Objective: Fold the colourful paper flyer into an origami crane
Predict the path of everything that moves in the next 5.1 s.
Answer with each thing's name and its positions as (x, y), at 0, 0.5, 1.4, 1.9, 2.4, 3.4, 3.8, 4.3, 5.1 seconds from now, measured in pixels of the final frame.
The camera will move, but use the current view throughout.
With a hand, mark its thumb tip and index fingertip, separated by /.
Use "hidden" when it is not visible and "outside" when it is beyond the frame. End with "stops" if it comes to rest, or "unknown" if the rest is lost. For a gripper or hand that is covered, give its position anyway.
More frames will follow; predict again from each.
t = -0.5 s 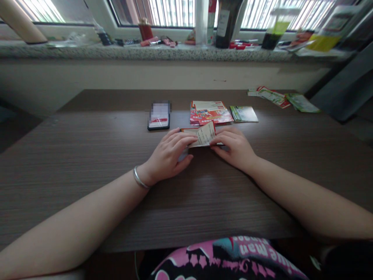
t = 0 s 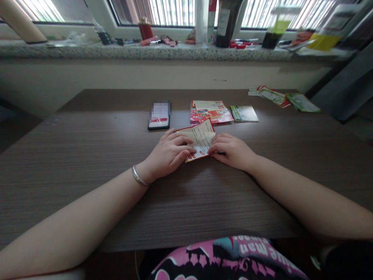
left hand: (191, 152)/(196, 153) (193, 158)/(196, 155) (196, 165)/(204, 160) (196, 171)/(210, 165) (196, 172)/(210, 164) (198, 174)/(209, 157) (199, 170)/(200, 148) (199, 173)/(201, 161) (202, 174)/(211, 160)
right hand: (212, 154)/(210, 155) (212, 156)/(210, 154) (212, 149)/(210, 148) (214, 144)/(213, 142) (216, 138)/(217, 139) (214, 144)/(214, 142) (214, 144)/(214, 143) (213, 143)/(213, 142) (218, 135)/(221, 132)

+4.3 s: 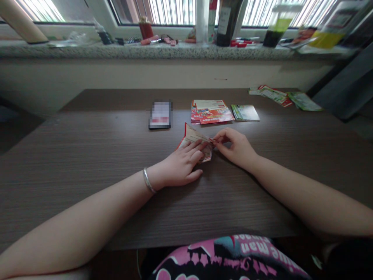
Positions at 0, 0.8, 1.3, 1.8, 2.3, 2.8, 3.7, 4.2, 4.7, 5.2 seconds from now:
creased colourful paper flyer: (197, 142) (202, 143) (200, 142) (201, 143) (205, 151) (203, 154) (197, 144) stops
left hand: (200, 172)/(203, 160) (204, 173)/(213, 159) (203, 173)/(205, 153) (201, 163)/(199, 149) (206, 166)/(205, 130) (202, 164)/(206, 128) (204, 155)/(200, 132) (198, 153)/(194, 128) (201, 163)/(200, 147) (202, 167)/(209, 153)
right hand: (215, 143)/(215, 142) (219, 135)/(222, 132) (219, 143)/(216, 140) (220, 143)/(215, 140) (217, 140)/(215, 134) (214, 144)/(215, 141) (209, 148)/(208, 142) (213, 147)/(208, 145) (214, 142)/(213, 133) (215, 140)/(212, 130)

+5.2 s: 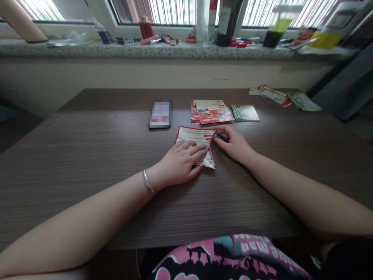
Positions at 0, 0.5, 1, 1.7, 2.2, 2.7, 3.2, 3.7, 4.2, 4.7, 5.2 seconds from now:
creased colourful paper flyer: (196, 144) (197, 144) (198, 141) (196, 142) (198, 142) (204, 152) (203, 151) (205, 151) (197, 143) stops
left hand: (202, 167)/(209, 153) (201, 167)/(208, 156) (204, 170)/(210, 155) (203, 167)/(203, 151) (200, 163)/(202, 153) (201, 159)/(207, 143) (202, 160)/(207, 133) (203, 160)/(208, 130) (200, 148)/(192, 118) (200, 149)/(201, 139) (202, 150)/(201, 145)
right hand: (216, 140)/(212, 130) (213, 138)/(212, 136) (214, 137)/(219, 130) (216, 146)/(210, 139) (217, 145)/(210, 136) (214, 145)/(210, 144) (212, 147)/(211, 146) (212, 143)/(214, 141) (211, 152)/(212, 143) (211, 146)/(211, 146) (211, 148)/(209, 147)

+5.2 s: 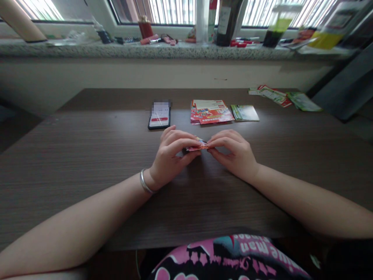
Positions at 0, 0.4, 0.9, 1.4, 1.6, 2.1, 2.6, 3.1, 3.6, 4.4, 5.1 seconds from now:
creased colourful paper flyer: (198, 145) (198, 144) (199, 145) (202, 142) (202, 142) (204, 142) (203, 139) (201, 143) (200, 144) (201, 142) (199, 141)
left hand: (201, 152)/(200, 147) (202, 155)/(197, 153) (202, 156)/(198, 156) (200, 153)/(195, 152) (199, 153)/(195, 153) (202, 154)/(202, 152) (203, 156)/(201, 157) (203, 157)/(200, 158) (203, 158)/(199, 160) (196, 152)/(196, 152) (191, 148)/(192, 135)
right hand: (210, 150)/(208, 149) (208, 152)/(206, 149) (209, 151)/(208, 148) (213, 150)/(212, 151) (212, 150)/(213, 150) (210, 153)/(208, 154) (208, 159)/(205, 159) (209, 153)/(208, 153) (209, 152)/(209, 151) (208, 158)/(206, 152) (213, 147)/(214, 146)

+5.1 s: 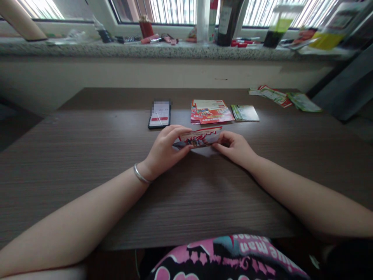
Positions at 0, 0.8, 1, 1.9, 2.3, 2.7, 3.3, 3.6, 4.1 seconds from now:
creased colourful paper flyer: (199, 138) (203, 144) (203, 145) (206, 146) (206, 145) (207, 145) (202, 146) stops
left hand: (191, 145)/(192, 132) (194, 145)/(198, 138) (194, 145)/(200, 138) (195, 148)/(201, 142) (197, 150)/(201, 143) (198, 149)/(200, 142) (192, 148)/(194, 141) (189, 149)/(190, 143) (190, 154)/(197, 143)
right hand: (213, 145)/(214, 144) (209, 143)/(206, 131) (211, 142)/(207, 132) (212, 144)/(211, 141) (209, 147)/(208, 136) (209, 147)/(208, 139) (221, 142)/(215, 141) (226, 138)/(216, 137) (222, 144)/(209, 136)

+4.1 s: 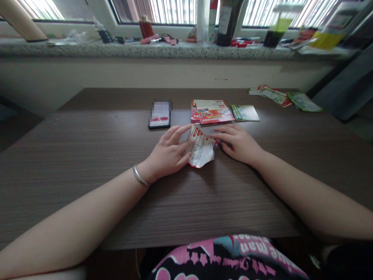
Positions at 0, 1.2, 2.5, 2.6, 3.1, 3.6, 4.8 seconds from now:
creased colourful paper flyer: (201, 146) (202, 144) (203, 142) (203, 143) (203, 145) (203, 145) (203, 137)
left hand: (190, 155)/(197, 144) (197, 164)/(197, 138) (195, 152)/(191, 143) (194, 152)/(192, 143) (194, 155)/(192, 143) (191, 151)/(191, 147) (197, 150)/(186, 120)
right hand: (222, 144)/(210, 136) (216, 145)/(214, 141) (215, 143)/(215, 137) (215, 144)/(213, 140) (215, 151)/(208, 141) (215, 154)/(209, 144) (219, 143)/(213, 142)

